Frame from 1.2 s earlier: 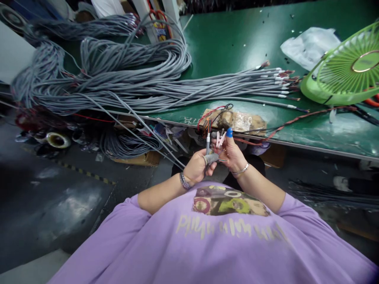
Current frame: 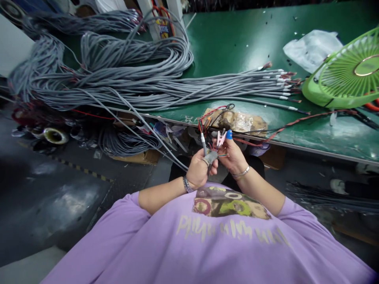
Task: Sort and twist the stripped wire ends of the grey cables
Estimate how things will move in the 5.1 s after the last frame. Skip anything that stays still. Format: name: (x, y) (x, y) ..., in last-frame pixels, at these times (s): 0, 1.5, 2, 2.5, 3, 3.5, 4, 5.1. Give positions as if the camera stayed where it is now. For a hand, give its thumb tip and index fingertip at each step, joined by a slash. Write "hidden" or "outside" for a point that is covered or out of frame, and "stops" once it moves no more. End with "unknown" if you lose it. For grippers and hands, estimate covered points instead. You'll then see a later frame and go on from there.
grey cable with stripped wire ends: (204, 145) (212, 158) (200, 151) (203, 146) (204, 147) (199, 146) (200, 145) (198, 151)
left hand: (218, 152)/(214, 156) (222, 168)/(215, 169) (214, 156)/(208, 159) (216, 150)/(211, 155) (217, 152)/(212, 157) (213, 151)/(209, 155) (214, 149)/(209, 154) (210, 155)/(206, 160)
right hand: (228, 127)/(218, 138) (214, 160)/(217, 161) (231, 131)/(220, 145) (228, 127)/(218, 138) (231, 128)/(219, 139) (225, 130)/(219, 139) (227, 127)/(218, 137) (227, 146)/(219, 154)

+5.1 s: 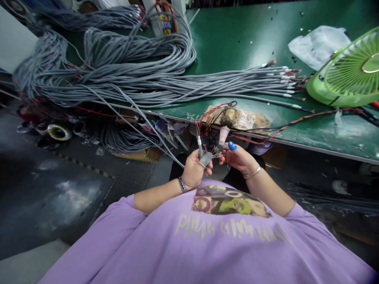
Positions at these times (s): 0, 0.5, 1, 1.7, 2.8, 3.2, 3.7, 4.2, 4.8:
right hand: (229, 143)/(220, 151) (216, 153)/(216, 153) (220, 149)/(216, 152) (221, 151)/(219, 150) (210, 152)/(212, 153) (209, 150)/(214, 154) (207, 151)/(210, 154) (211, 148)/(213, 153) (211, 154)/(214, 156)

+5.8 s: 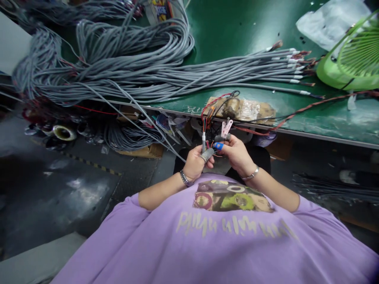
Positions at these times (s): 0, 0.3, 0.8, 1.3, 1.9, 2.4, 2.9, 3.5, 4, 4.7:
grey cable with stripped wire ends: (204, 144) (201, 144) (212, 136) (212, 137) (213, 140) (211, 138) (211, 138) (205, 138) (205, 136) (206, 139)
left hand: (214, 149)/(211, 152) (214, 147)/(209, 151) (225, 142)/(221, 147) (226, 143)/(221, 148) (225, 146)/(221, 152) (224, 142)/(219, 147) (224, 143)/(219, 148) (218, 141)/(215, 147) (219, 139)/(215, 145) (218, 143)/(214, 148)
right hand: (214, 145)/(218, 139) (224, 137)/(227, 138) (234, 115)/(221, 128) (233, 115)/(223, 127) (237, 115)/(222, 129) (233, 115)/(219, 128) (233, 113)/(222, 126) (226, 124)/(224, 130) (231, 116)/(222, 126) (237, 119)/(222, 136)

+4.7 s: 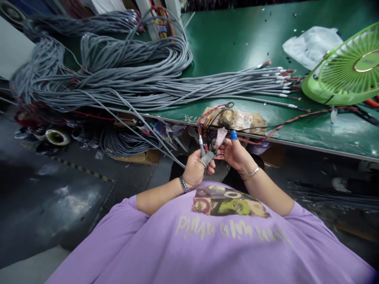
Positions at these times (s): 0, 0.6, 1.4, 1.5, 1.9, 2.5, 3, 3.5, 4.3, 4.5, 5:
grey cable with stripped wire ends: (202, 148) (209, 153) (199, 148) (200, 147) (205, 148) (208, 148) (203, 152) (203, 153) (203, 149) (204, 149) (198, 150)
left hand: (214, 152)/(210, 156) (219, 159)/(214, 164) (211, 152)/(208, 157) (213, 151)/(210, 155) (217, 150)/(213, 154) (220, 153)/(214, 156) (214, 155)/(210, 158) (216, 158)/(217, 160) (215, 153)/(217, 152) (216, 153)/(217, 152) (211, 154)/(211, 154)
right hand: (231, 129)/(218, 144) (214, 153)/(215, 154) (229, 130)/(220, 143) (231, 128)/(220, 141) (229, 128)/(226, 140) (227, 124)/(218, 135) (231, 150)/(219, 155) (217, 153)/(219, 157) (227, 123)/(218, 136) (227, 123)/(217, 136) (234, 130)/(222, 141)

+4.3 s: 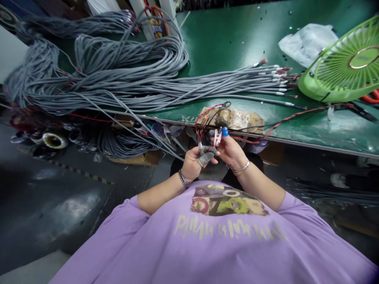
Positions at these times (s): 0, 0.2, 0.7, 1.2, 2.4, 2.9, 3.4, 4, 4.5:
grey cable with stripped wire ends: (201, 150) (202, 150) (196, 150) (199, 151) (204, 156) (212, 164) (210, 167) (208, 161) (206, 160)
left hand: (213, 154)/(215, 153) (214, 154)/(215, 153) (209, 154)/(209, 154) (211, 155)/(209, 155) (216, 160)/(214, 162) (222, 173)/(220, 173) (219, 169)/(212, 169) (214, 161)/(212, 166) (213, 161)/(210, 166)
right hand: (224, 123)/(215, 136) (224, 123)/(215, 136) (232, 129)/(220, 141) (231, 137)/(225, 146) (228, 152)/(225, 153) (220, 162)/(219, 156) (216, 162)/(218, 160) (214, 157)/(220, 159) (209, 157)/(210, 154)

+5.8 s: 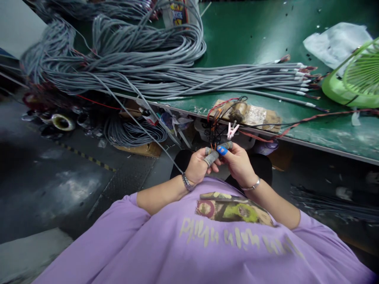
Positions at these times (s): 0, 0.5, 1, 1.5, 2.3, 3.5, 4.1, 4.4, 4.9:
grey cable with stripped wire ends: (213, 152) (212, 151) (212, 150) (216, 155) (218, 156) (223, 146) stops
left hand: (220, 153)/(215, 159) (220, 152)/(214, 158) (217, 150)/(213, 153) (221, 156)/(214, 162) (225, 158)/(216, 164) (234, 147)/(226, 152) (233, 148)/(224, 156) (231, 145)/(223, 151) (230, 147)/(223, 153)
right hand: (218, 149)/(222, 151) (220, 150)/(223, 152) (217, 159)/(222, 159) (226, 153)/(226, 153) (222, 152)/(224, 153) (240, 117)/(228, 131) (239, 122)/(227, 130) (241, 119)/(228, 132) (239, 116)/(228, 128)

